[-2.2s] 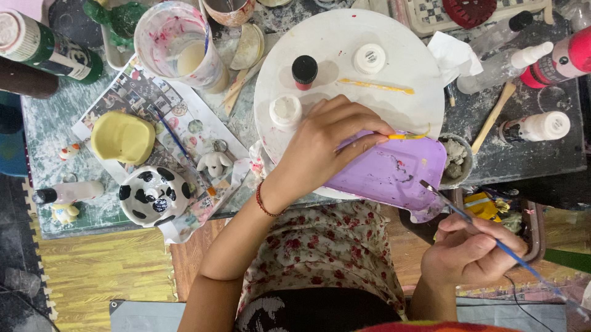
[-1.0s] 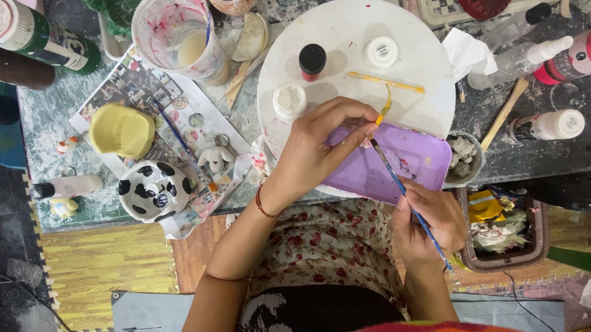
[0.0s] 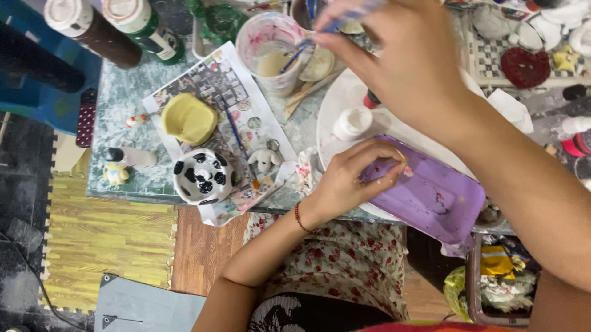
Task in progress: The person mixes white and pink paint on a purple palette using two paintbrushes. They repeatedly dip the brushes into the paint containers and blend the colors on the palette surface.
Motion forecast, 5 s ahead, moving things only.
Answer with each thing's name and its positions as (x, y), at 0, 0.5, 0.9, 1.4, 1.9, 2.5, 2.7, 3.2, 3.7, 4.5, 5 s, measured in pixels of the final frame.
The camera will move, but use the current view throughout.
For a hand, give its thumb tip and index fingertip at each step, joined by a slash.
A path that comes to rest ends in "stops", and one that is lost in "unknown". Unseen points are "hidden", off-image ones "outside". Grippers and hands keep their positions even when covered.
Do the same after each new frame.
blue paintbrush: (332, 26) (304, 23) (511, 160) (450, 240) (449, 241) (446, 235) (446, 234) (446, 234) (459, 232) (464, 236) (471, 237)
left hand: (397, 177)/(397, 160) (396, 170)/(397, 152) (396, 171)/(397, 155) (398, 165)/(399, 152) (400, 168)/(401, 155) (402, 169)/(403, 158) (402, 169)/(403, 159) (402, 168)/(402, 157) (401, 168)/(403, 157) stops
right hand: (331, 44)/(333, 33) (319, 1)/(329, 0) (556, 162)/(546, 165) (452, 244)/(456, 239) (450, 242)/(456, 237) (446, 234)/(458, 232) (446, 233)/(458, 231) (446, 233)/(459, 233) (459, 235)/(470, 238) (469, 241)/(479, 240) (479, 243)/(484, 241)

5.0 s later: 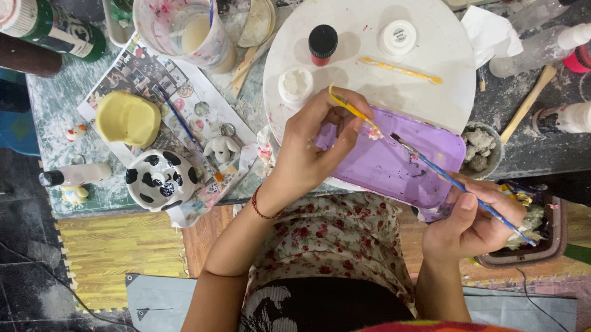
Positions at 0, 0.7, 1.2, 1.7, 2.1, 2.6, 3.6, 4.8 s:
blue paintbrush: (463, 189) (453, 196) (448, 192) (446, 191) (443, 187) (453, 177) (441, 175) (454, 199)
left hand: (358, 126)/(362, 113) (358, 123)/(357, 114) (361, 127)/(361, 118) (359, 129)/(362, 118) (356, 128)/(360, 117) (355, 127)/(353, 110) stops
right hand: (472, 196)/(479, 191) (460, 206)/(472, 198) (453, 199)/(467, 196) (450, 196)/(461, 192) (447, 191)/(460, 187) (461, 178)/(467, 182) (445, 178)/(451, 176) (460, 204)/(477, 200)

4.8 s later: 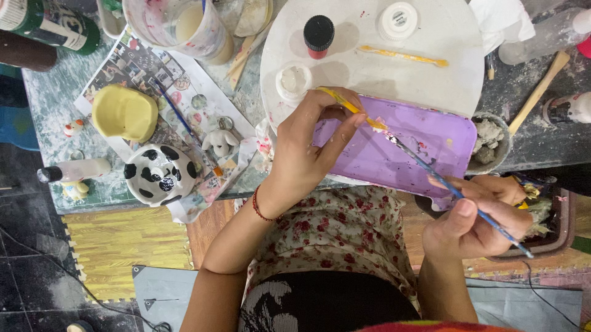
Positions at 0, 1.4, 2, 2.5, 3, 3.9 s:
blue paintbrush: (460, 196) (475, 172) (468, 149) (462, 144) (427, 151) (427, 151)
yellow sculpting tool: (352, 108) (336, 113) (315, 117) (307, 114) (277, 129) (184, 179)
left hand: (362, 122)/(352, 103) (347, 125)/(345, 107) (326, 125)/(323, 111) (317, 122)/(311, 107) (282, 133)/(266, 119) (191, 179)/(183, 175)
right hand: (467, 201)/(485, 196) (483, 171)/(491, 176) (482, 146)/(488, 152) (491, 149)/(512, 133) (495, 84)/(513, 62) (274, 174)/(277, 159)

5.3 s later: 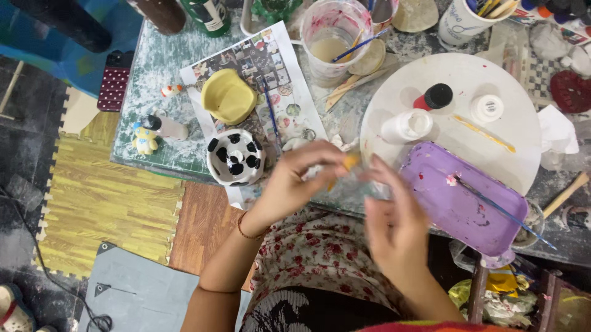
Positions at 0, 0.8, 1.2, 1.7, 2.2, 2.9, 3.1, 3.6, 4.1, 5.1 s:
yellow sculpting tool: (342, 170) (463, 225) (421, 223) (421, 214) (428, 213) (449, 222) (469, 239) (499, 252) (496, 248) (484, 247)
open white paint jar: (407, 127) (407, 155) (408, 166) (413, 167) (421, 167) (432, 162) (432, 161) (435, 150) (476, 146) (476, 146)
purple palette tray: (461, 199) (461, 199) (461, 199) (461, 199) (461, 199) (461, 199) (461, 199) (461, 199) (461, 199) (473, 198)
left hand: (342, 173)/(348, 160) (402, 169)/(413, 135) (395, 180)/(408, 157) (394, 181)/(411, 159) (396, 182)/(413, 160) (402, 179)/(410, 157) (401, 177)/(405, 155) (401, 168)/(401, 133) (398, 164)/(391, 126) (420, 233)/(433, 228)
right hand: (365, 198)/(374, 161) (470, 243)/(497, 234) (416, 238)/(434, 240) (408, 219)/(432, 221) (421, 216)/(446, 217) (464, 236)/(485, 239) (500, 265)/(514, 259) (531, 281)/(535, 280) (501, 265)/(520, 279) (471, 266)/(489, 280)

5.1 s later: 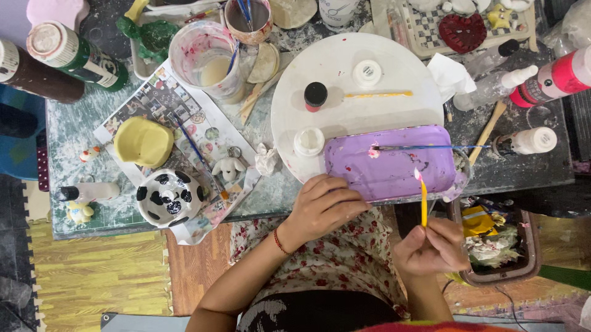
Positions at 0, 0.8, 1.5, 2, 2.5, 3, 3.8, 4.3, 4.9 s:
yellow sculpting tool: (424, 203) (392, 187) (391, 183) (398, 185) (412, 189) (425, 193) (370, 189) (361, 179) (339, 164)
left hand: (360, 211)/(366, 204) (368, 208)/(346, 212) (369, 206)/(344, 212) (371, 207)/(342, 213) (368, 217)/(344, 211) (324, 170)/(282, 143) (369, 210)/(370, 200) (351, 192)/(349, 185) (335, 171)/(334, 165)
right hand: (418, 225)/(436, 233) (392, 206)/(402, 209) (393, 203)/(400, 207) (398, 205)/(407, 211) (426, 210)/(433, 213) (443, 210)/(441, 214) (423, 220)/(433, 219) (489, 151)/(488, 140) (483, 138)/(493, 142)

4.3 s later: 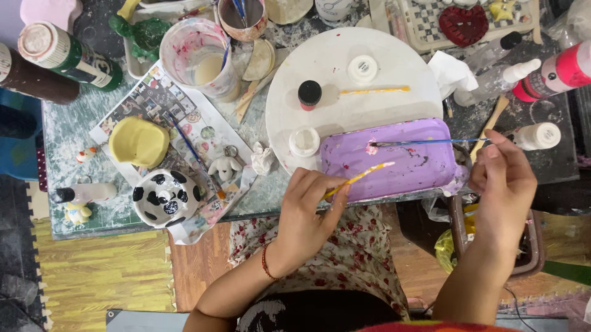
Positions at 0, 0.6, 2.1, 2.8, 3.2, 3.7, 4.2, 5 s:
blue paintbrush: (431, 142) (426, 141) (418, 188) (419, 187) (413, 183) (413, 191) (412, 190) (407, 191)
yellow sculpting tool: (356, 178) (333, 163) (326, 156) stops
left hand: (345, 191)/(343, 184) (330, 170)/(329, 164) (323, 162)/(320, 158) stops
right hand: (488, 147)/(487, 135) (481, 134)/(492, 137) (416, 183)/(418, 182) (417, 181)/(419, 180) (411, 178)/(416, 177) (411, 185)/(414, 184) (407, 184)/(412, 183) (405, 187)/(407, 184)

